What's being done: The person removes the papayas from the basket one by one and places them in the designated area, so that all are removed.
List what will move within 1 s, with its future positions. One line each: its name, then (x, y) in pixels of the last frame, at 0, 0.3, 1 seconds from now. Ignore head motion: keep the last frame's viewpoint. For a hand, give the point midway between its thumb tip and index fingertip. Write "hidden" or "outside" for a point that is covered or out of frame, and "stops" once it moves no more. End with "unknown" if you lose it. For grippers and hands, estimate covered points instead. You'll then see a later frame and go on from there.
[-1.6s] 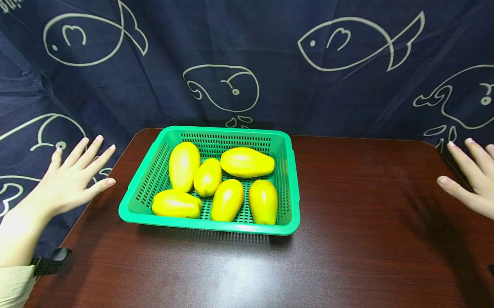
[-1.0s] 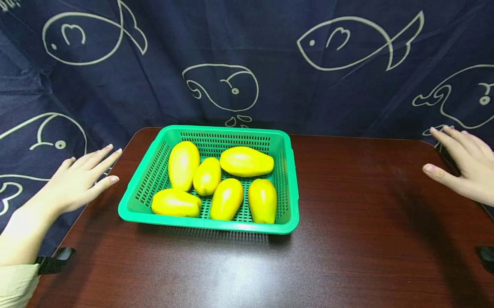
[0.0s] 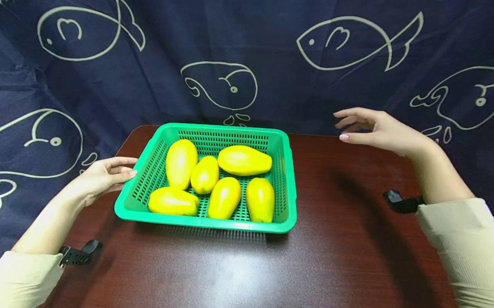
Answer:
right hand: (342, 127) (323, 126) (279, 123)

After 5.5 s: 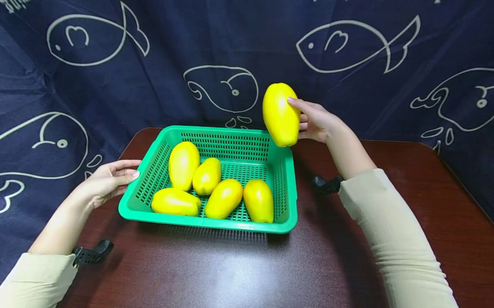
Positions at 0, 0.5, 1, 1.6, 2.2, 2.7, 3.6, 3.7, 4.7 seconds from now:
large yellow papaya: (281, 115) (300, 120) (309, 126) (313, 139) (312, 150) (311, 155) (310, 155) stops
right hand: (292, 102) (310, 109) (321, 116) (324, 130) (323, 141) (323, 146) (320, 146) (321, 146) (324, 135)

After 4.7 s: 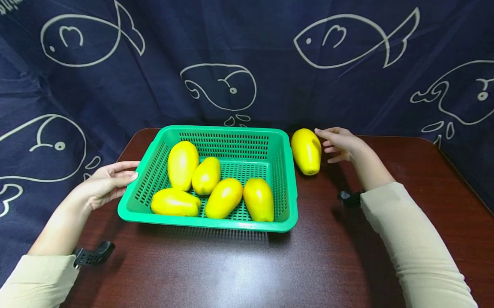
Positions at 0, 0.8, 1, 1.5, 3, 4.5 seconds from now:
yellow papaya: (259, 200) (259, 200) (259, 200) (259, 200) (250, 200) (245, 169)
right hand: (324, 132) (294, 128) (284, 134) (262, 164) (243, 191) (249, 152)

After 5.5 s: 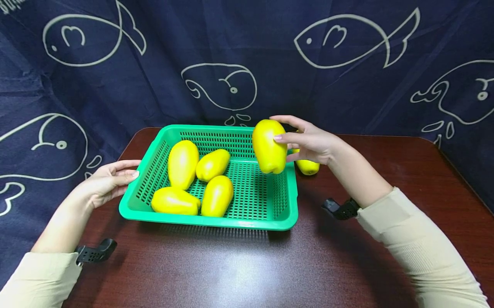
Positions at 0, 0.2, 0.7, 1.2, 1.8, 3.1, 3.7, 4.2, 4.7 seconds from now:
yellow papaya: (269, 146) (277, 144) (296, 136) (314, 131) (340, 126) hidden (362, 146) (353, 146) (344, 149)
right hand: (278, 129) (284, 126) (304, 119) (323, 113) (351, 107) unknown

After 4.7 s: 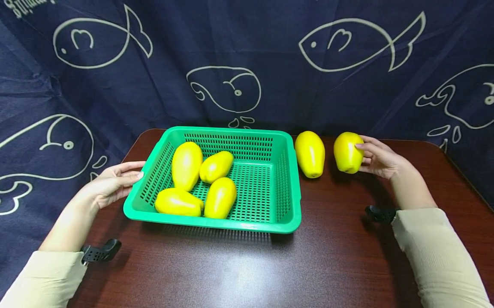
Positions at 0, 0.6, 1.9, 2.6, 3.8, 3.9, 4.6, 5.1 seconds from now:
yellow papaya: (348, 152) (339, 155) (337, 154) (337, 154) (337, 154) (337, 154) (337, 154) hidden
right hand: (361, 141) (350, 145) (345, 142) (349, 142) (347, 122) (342, 121) (300, 107) (272, 110)

